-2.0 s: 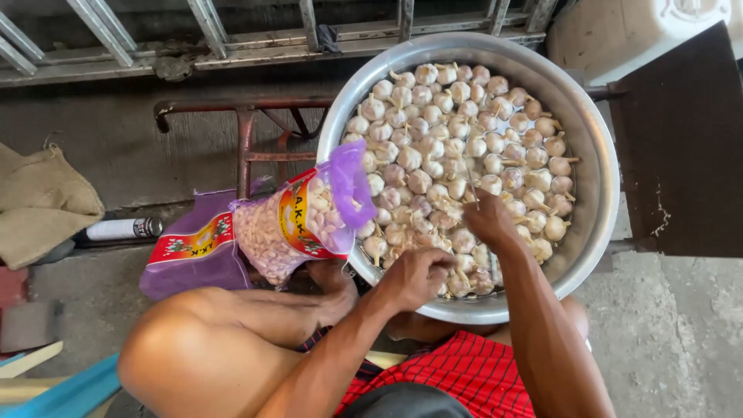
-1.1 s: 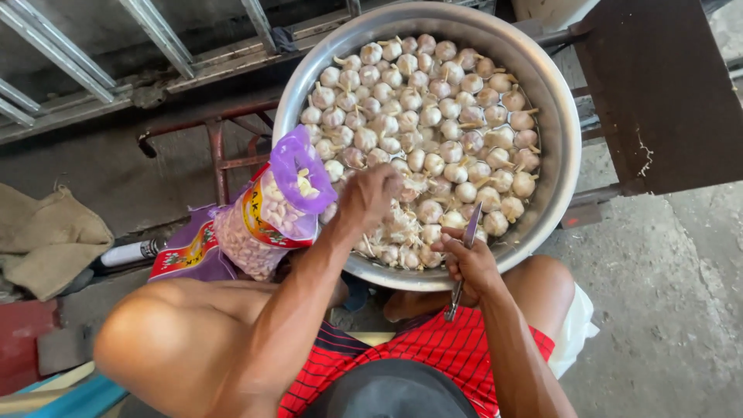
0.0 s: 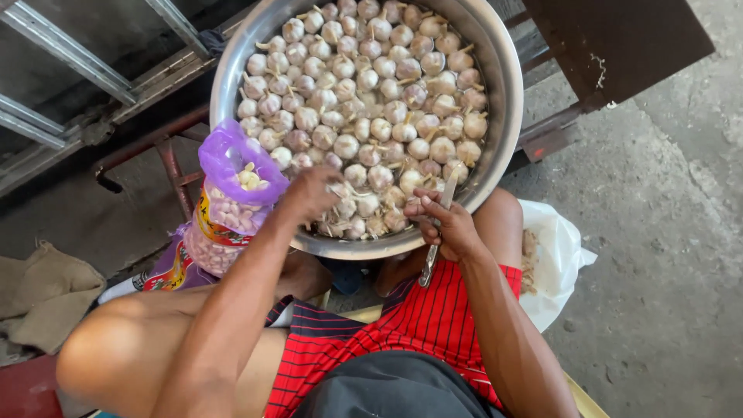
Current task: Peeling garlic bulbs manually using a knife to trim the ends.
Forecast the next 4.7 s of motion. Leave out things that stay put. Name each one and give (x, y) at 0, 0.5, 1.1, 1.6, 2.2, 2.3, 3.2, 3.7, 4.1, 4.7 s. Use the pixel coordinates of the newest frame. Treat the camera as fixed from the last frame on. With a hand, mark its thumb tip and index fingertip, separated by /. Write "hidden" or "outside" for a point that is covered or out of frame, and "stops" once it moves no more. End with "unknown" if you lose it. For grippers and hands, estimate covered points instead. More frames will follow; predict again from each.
small metal knife: (438, 230) (444, 226) (446, 227) (444, 229) (415, 264) (412, 254) hidden hidden hidden (581, 312)
white plastic bag of garlic skins: (551, 258) (551, 258) (551, 258) (551, 258) (551, 258) (551, 258) (551, 258) (535, 263) (557, 254) (554, 239)
handful of garlic skins: hidden hidden (340, 196) (329, 185) (404, 102) (503, 132) hidden hidden hidden hidden
left hand: (331, 202)/(342, 185) (349, 230)/(348, 194) (331, 216)/(354, 178) (328, 206)/(329, 182) (406, 119)/(406, 102) (499, 161)/(510, 131) (647, 251)/(658, 248) (314, 174)/(318, 165) (319, 136)/(327, 119) (351, 155)/(355, 124)
right hand: (422, 198)/(416, 192) (429, 200)/(421, 193) (433, 200)/(423, 193) (433, 201)/(422, 193) (400, 249)/(385, 236) (395, 241)/(383, 231) (527, 259)/(516, 251) (559, 254)/(569, 251) (604, 240)/(612, 242) (590, 258)/(604, 263)

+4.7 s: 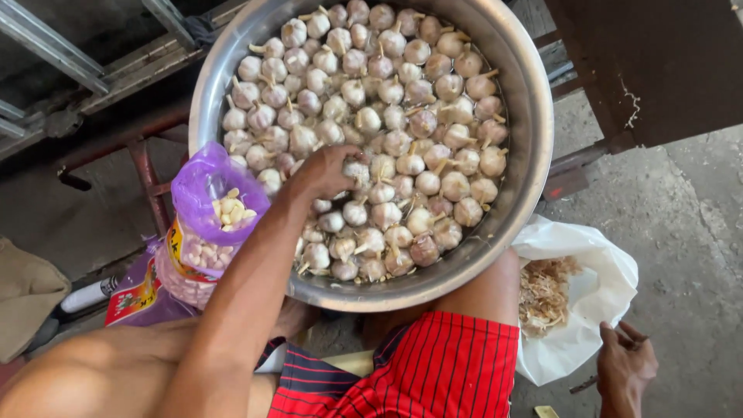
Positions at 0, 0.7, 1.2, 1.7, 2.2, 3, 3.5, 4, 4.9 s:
small metal knife: (592, 381) (385, 245) (386, 278) hidden hidden (376, 272) (358, 251) (321, 254) (320, 258)
white plastic bag of garlic skins: (569, 296) (553, 312) stops
garlic bulb: (355, 172) (346, 228) (349, 253) (334, 273) (333, 277) (340, 253) (303, 219) (302, 247) (305, 257)
left hand: (351, 190)/(358, 152) (331, 240)/(331, 220) (345, 265)/(348, 235) (333, 287)/(328, 258) (326, 287)/(325, 266) (316, 252)/(322, 240) (300, 217)/(310, 214) (308, 250)/(318, 238) (308, 261)/(321, 249)
right hand: (606, 322)/(620, 328) (349, 237)/(364, 222) (344, 266)/(360, 239) (325, 297)/(332, 270) (333, 300)/(334, 268) (351, 268)/(349, 245) (320, 269)/(332, 229) (331, 267)/(321, 234) (337, 272)/(327, 255)

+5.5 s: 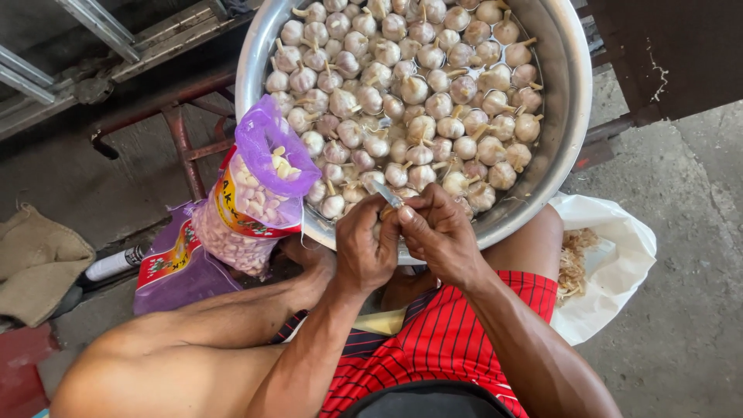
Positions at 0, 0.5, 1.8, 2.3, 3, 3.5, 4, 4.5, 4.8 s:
small metal knife: (391, 199) (430, 229) (440, 211) (443, 217) (440, 214) (459, 212) (354, 170) (440, 207) (446, 211)
garlic bulb: (388, 209) (392, 200) (386, 207) (383, 207) (382, 202) (356, 201) (372, 211) (390, 210) (400, 208)
left hand: (402, 209)/(400, 206) (394, 202)/(401, 178) (396, 214)/(392, 191) (393, 209)/(394, 191) (391, 196)/(386, 189) (374, 195)/(370, 187) (382, 215)/(376, 203) (395, 221)/(395, 202) (397, 215)/(400, 215)
right hand: (406, 210)/(407, 207) (424, 192)/(428, 201) (403, 216)/(412, 205) (409, 216)/(414, 205) (415, 208)/(407, 199) (436, 201)/(427, 190) (325, 146)/(325, 136) (409, 199)/(408, 188) (416, 203)/(409, 195)

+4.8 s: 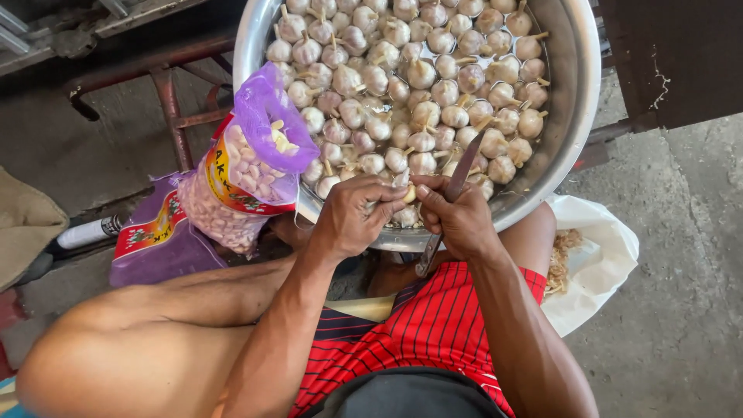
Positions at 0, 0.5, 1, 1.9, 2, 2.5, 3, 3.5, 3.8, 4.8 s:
small metal knife: (449, 200) (449, 206) (452, 205) (458, 142) (449, 155) (407, 156) (437, 205) hidden hidden hidden
garlic bulb: (404, 193) (408, 193) (404, 192) (425, 134) (406, 123) hidden hidden hidden hidden hidden
partly split garlic bulb: hidden hidden hidden hidden hidden (358, 174) (398, 185) (408, 194) (410, 199) (416, 198)
left hand: (402, 198)/(405, 199) (383, 179)/(388, 182) (398, 184)/(403, 187) (360, 195)/(362, 184) (367, 197)/(369, 183) (352, 181)/(359, 158) (402, 194)/(393, 166) (400, 201)/(405, 174) (404, 207)/(409, 185) (410, 208)/(407, 196)
right hand: (420, 189)/(414, 181) (415, 200)/(418, 175) (413, 203)/(414, 191) (421, 144)/(430, 136) (400, 135)/(409, 128) (375, 152)/(374, 143) (409, 200)/(405, 175) (406, 199)/(407, 173) (403, 206)/(407, 180) (427, 206)/(428, 197)

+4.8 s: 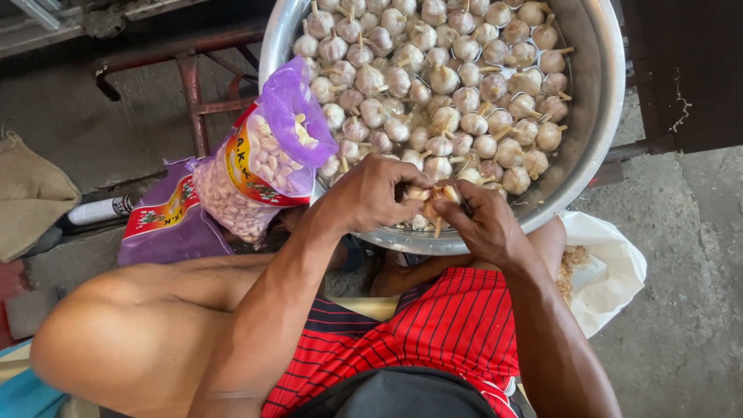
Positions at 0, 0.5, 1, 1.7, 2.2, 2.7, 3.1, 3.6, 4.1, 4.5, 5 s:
small metal knife: hidden hidden hidden hidden (434, 204) (446, 204) (449, 213) (453, 229) (433, 230) (457, 247) (433, 212)
partly split garlic bulb: (431, 199) (388, 148) (386, 157) (376, 141) (426, 182) (431, 191) (436, 202) (447, 226) (431, 223) (430, 205) (430, 209)
left hand: (425, 208)/(423, 196) (386, 147)/(387, 132) (381, 151)/(388, 138) (382, 145)/(370, 134) (431, 190)/(429, 159) (436, 200)/(435, 175) (440, 212)/(441, 188) (450, 239)/(449, 210) (423, 234)/(423, 208) (421, 215)/(434, 192) (414, 205)/(427, 185)
right hand: (442, 207)/(442, 199) (410, 207)/(430, 175) (412, 212)/(421, 176) (454, 186)/(442, 183) (444, 218)/(446, 176) (454, 221)/(450, 181) (456, 229)/(453, 191) (463, 242)/(459, 214) (447, 250)/(441, 212) (460, 221)/(451, 202) (454, 221)/(445, 189)

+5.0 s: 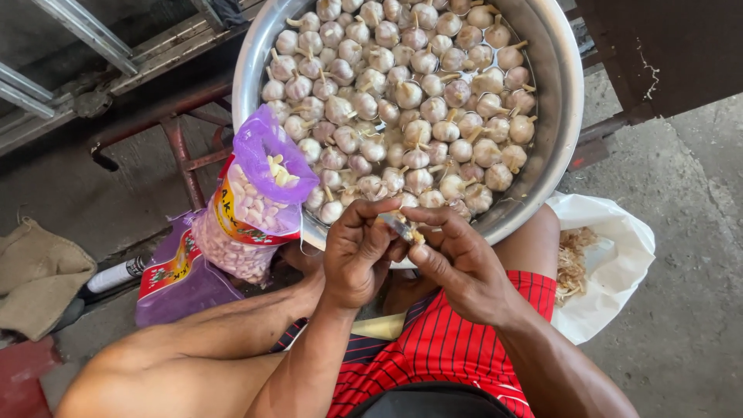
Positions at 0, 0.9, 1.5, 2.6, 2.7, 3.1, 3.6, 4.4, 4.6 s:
small metal knife: (404, 231) (442, 221) (451, 224) (458, 223) (459, 222) (456, 227) (458, 223) stops
partly split garlic bulb: (401, 229) (403, 205) (412, 209) (418, 210) (419, 210) (421, 203) (422, 203) (425, 202) (428, 205)
left hand: (384, 228)/(395, 206) (374, 199)/(376, 189) (391, 218)/(402, 219) (393, 211)/(399, 212) (376, 201)/(389, 198) (404, 215)/(414, 215) (403, 208)/(400, 213) (410, 209)/(404, 213) (396, 200)/(394, 201)
right hand: (425, 236)/(412, 208) (417, 202)/(406, 190) (424, 211)/(423, 198) (430, 214)/(425, 196) (432, 215)/(424, 194) (435, 211)/(429, 189) (430, 211)/(429, 193) (434, 210)/(435, 193) (438, 209)/(434, 188)

